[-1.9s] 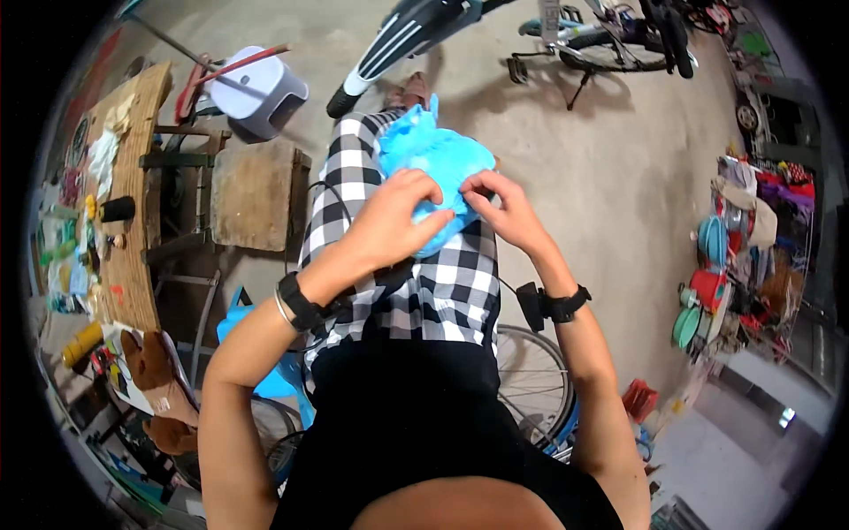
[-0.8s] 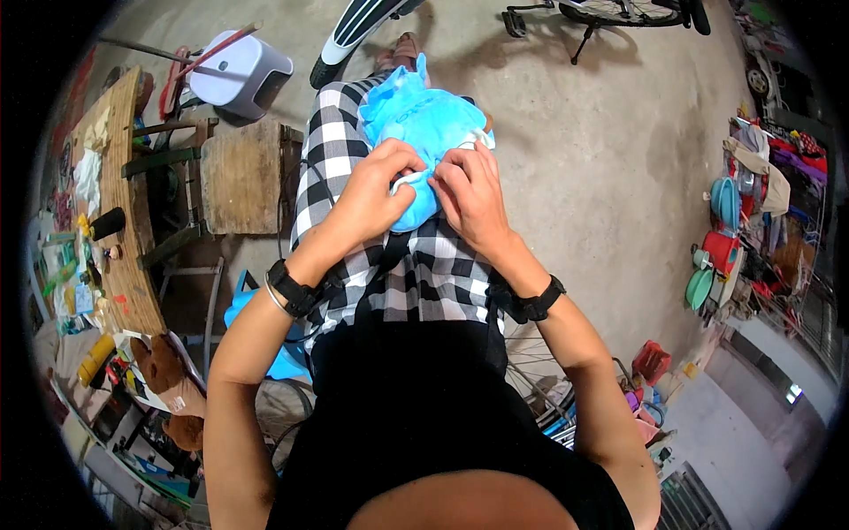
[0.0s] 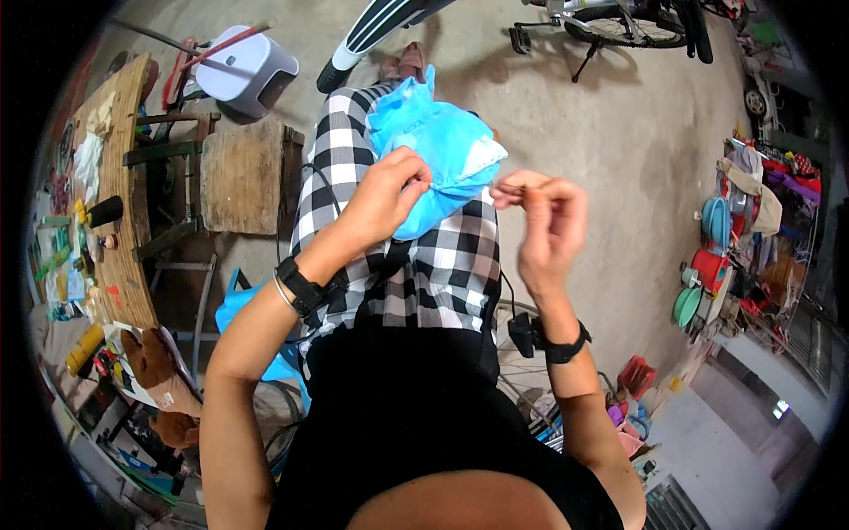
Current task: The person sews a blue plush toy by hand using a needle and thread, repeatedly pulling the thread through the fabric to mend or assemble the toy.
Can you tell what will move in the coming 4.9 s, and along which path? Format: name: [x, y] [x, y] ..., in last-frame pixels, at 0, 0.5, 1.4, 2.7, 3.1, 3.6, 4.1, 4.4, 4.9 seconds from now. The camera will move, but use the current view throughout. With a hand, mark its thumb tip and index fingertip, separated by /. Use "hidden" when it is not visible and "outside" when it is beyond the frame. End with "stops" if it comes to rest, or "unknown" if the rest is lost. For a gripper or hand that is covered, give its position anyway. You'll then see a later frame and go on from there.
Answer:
blue plush toy: [435, 148] [440, 145] [475, 131] [430, 161] [430, 161] [430, 161] [430, 161] [430, 161] [442, 158]
sewing needle with thread: [511, 191] [504, 143] hidden hidden hidden hidden [485, 150] [542, 179] [516, 213]
left hand: [424, 185]/[424, 179] [434, 141]/[435, 136] [396, 56]/[407, 51] [98, 141]/[108, 99] unknown
right hand: [530, 193]/[537, 191] [519, 141]/[523, 140] [493, 131]/[495, 133] [490, 148]/[493, 155] [486, 149]/[487, 154] [480, 151]/[483, 156] [486, 153]/[486, 153] [548, 185]/[546, 179] [519, 217]/[518, 209]

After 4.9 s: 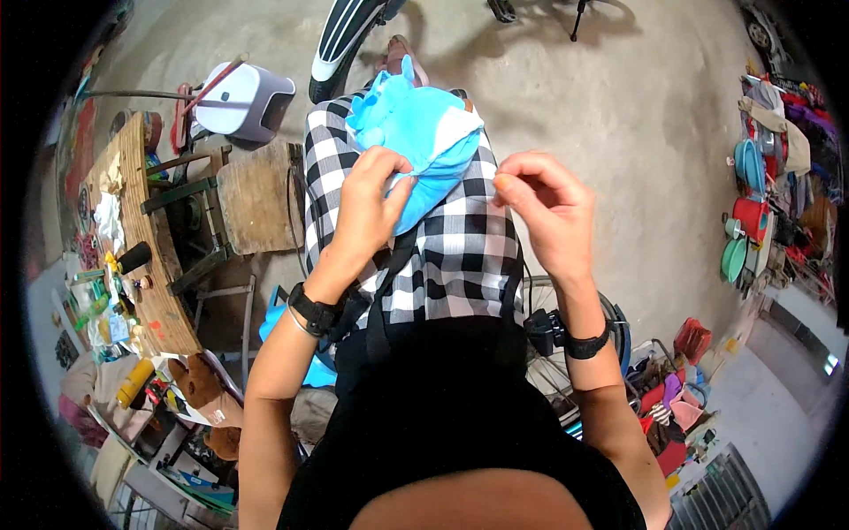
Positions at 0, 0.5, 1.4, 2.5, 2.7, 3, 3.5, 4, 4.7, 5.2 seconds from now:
blue plush toy: [418, 139] [417, 143] [429, 152] [424, 157] [423, 156] [428, 152] [414, 131] stops
sewing needle with thread: [495, 178] [478, 153] [460, 150] [465, 129] [469, 119] [500, 126] [454, 170] [412, 165] [399, 155] [445, 169]
left hand: [410, 182]/[404, 171] [407, 183]/[404, 175] [414, 139]/[407, 140] [436, 116]/[432, 115] [437, 117]/[432, 114] [425, 109]/[424, 107] [409, 161]/[443, 165] [391, 175]/[398, 177] [389, 155]/[392, 160] [381, 141]/[386, 146]
right hand: [499, 181]/[497, 173] [477, 156]/[479, 155] [463, 153]/[461, 155] [470, 132]/[465, 138] [472, 120]/[468, 128] [505, 127]/[499, 131] [486, 179]/[466, 169] [432, 160]/[425, 152] [411, 162]/[406, 157] [459, 169]/[452, 168]

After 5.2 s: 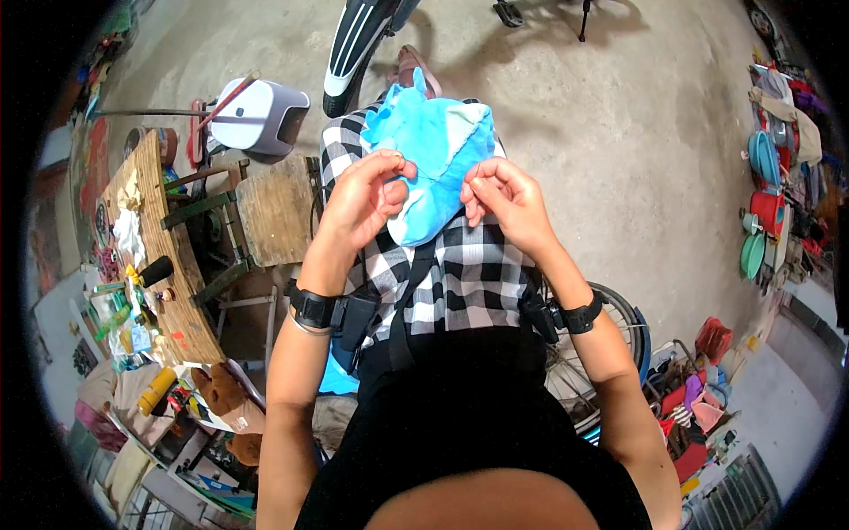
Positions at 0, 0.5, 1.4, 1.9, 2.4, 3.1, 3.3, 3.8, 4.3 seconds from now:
sewing needle with thread: [460, 180] [474, 181] [460, 201] [474, 223] [437, 235] [414, 182] [416, 175] [452, 182] [451, 183]
left hand: [396, 155]/[401, 160] [414, 161]/[400, 148] [410, 180]/[389, 150] [412, 179]/[395, 158] [406, 186]/[422, 190] [403, 178]/[406, 177] [409, 176]/[414, 178] [400, 159]/[408, 159] [391, 159]/[397, 160]
right hand: [474, 180]/[468, 179] [484, 181]/[477, 179] [473, 203]/[463, 202] [487, 224]/[476, 220] [461, 254]/[450, 246] [428, 187]/[427, 180] [425, 181]/[425, 180] [464, 186]/[463, 186] [460, 187]/[459, 188]

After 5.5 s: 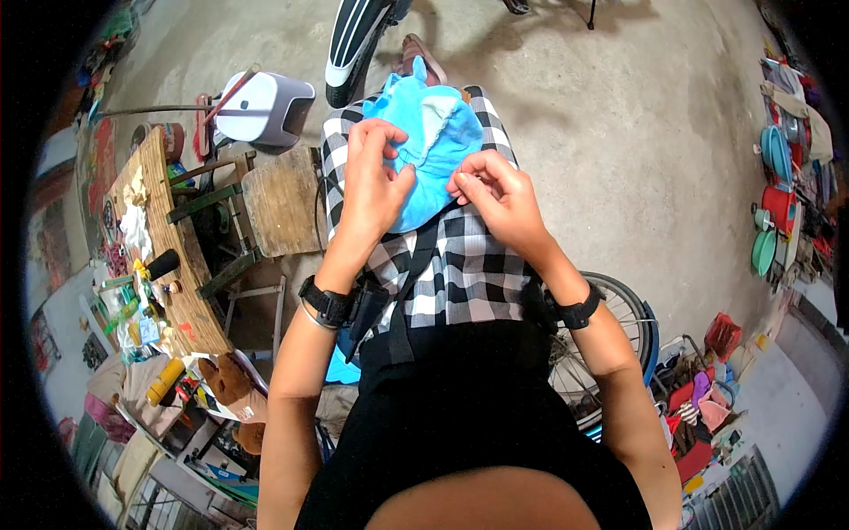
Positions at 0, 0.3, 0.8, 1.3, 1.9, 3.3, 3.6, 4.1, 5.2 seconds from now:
blue plush toy: [427, 146] [425, 145] [423, 148] [422, 142] [422, 142] [422, 142] [422, 142] [425, 140] [446, 122]
sewing needle with thread: [452, 178] [453, 190] [462, 206] [424, 239] [414, 180] [450, 182] [450, 178] [456, 177] hidden
left hand: [407, 168]/[404, 140] [407, 168]/[403, 139] [404, 168]/[397, 150] [426, 192]/[427, 199] [402, 179]/[403, 178] [402, 157]/[410, 165] [416, 159]/[409, 148] [425, 167]/[405, 140] [489, 137]/[474, 116]
right hand: [461, 180]/[458, 177] [464, 190]/[461, 188] [475, 203]/[473, 192] [436, 259]/[434, 253] [434, 183]/[430, 176] [463, 185]/[459, 183] [463, 181]/[458, 179] [463, 179]/[458, 177] [509, 151]/[511, 154]

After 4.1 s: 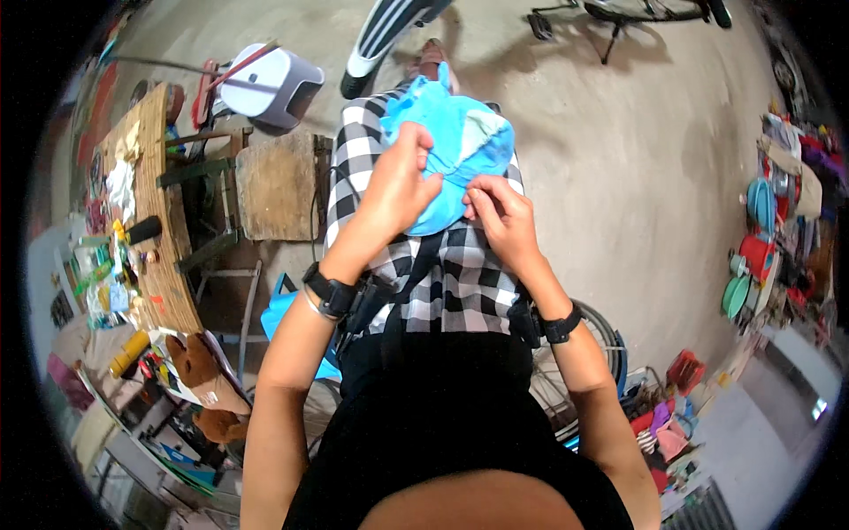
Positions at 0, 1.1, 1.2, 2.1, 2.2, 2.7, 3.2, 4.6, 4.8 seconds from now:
blue plush toy: [448, 148] [465, 134] [466, 129] [452, 151] stops
sewing needle with thread: [467, 189] hidden hidden hidden hidden hidden [501, 224] [539, 223] [539, 223]
small metal blade: hidden [172, 292] [172, 292] [172, 290] [172, 290] [176, 297] hidden [456, 187] [459, 193]
left hand: [439, 174]/[426, 144] [506, 157]/[497, 134] [506, 156]/[497, 130] [178, 284]/[180, 288] [183, 286]/[184, 292] [182, 295]/[187, 297] [219, 257]/[219, 247] [444, 197]/[445, 198] [446, 199]/[445, 200]
right hand: [474, 193]/[469, 190] [542, 179]/[542, 181] [535, 175]/[536, 177] [527, 151]/[521, 148] [528, 155]/[521, 154] [508, 183]/[504, 180] [531, 213]/[524, 204] [569, 212]/[563, 204] [568, 212]/[562, 201]

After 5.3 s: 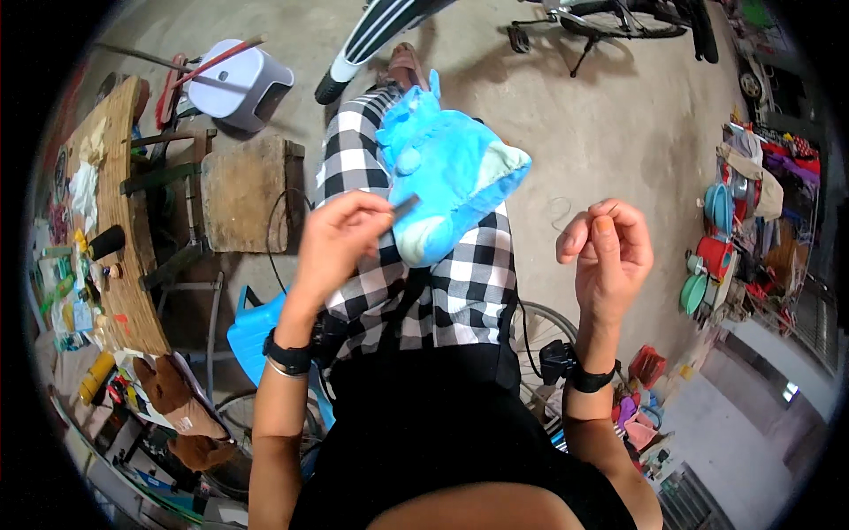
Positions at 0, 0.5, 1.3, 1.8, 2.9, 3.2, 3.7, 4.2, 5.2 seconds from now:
sewing needle with thread: [566, 216] hidden hidden hidden [400, 221] [384, 228] [364, 223] [362, 212] [383, 210]
small metal blade: [405, 207] [141, 297] [123, 307] [123, 307] hidden hidden hidden hidden hidden
left hand: [384, 221]/[385, 215] [148, 290]/[146, 287] [136, 323]/[132, 319] [244, 209]/[247, 194] [348, 159]/[357, 170] [317, 159]/[325, 166] [310, 165]/[321, 173] [306, 167]/[319, 173] [287, 166]/[297, 177]
right hand: [601, 221]/[593, 209] [481, 305]/[472, 315] outside [366, 265]/[358, 271] [442, 225]/[417, 234] [423, 232]/[406, 244] [392, 242]/[391, 250] [398, 231]/[398, 241] [429, 220]/[427, 228]

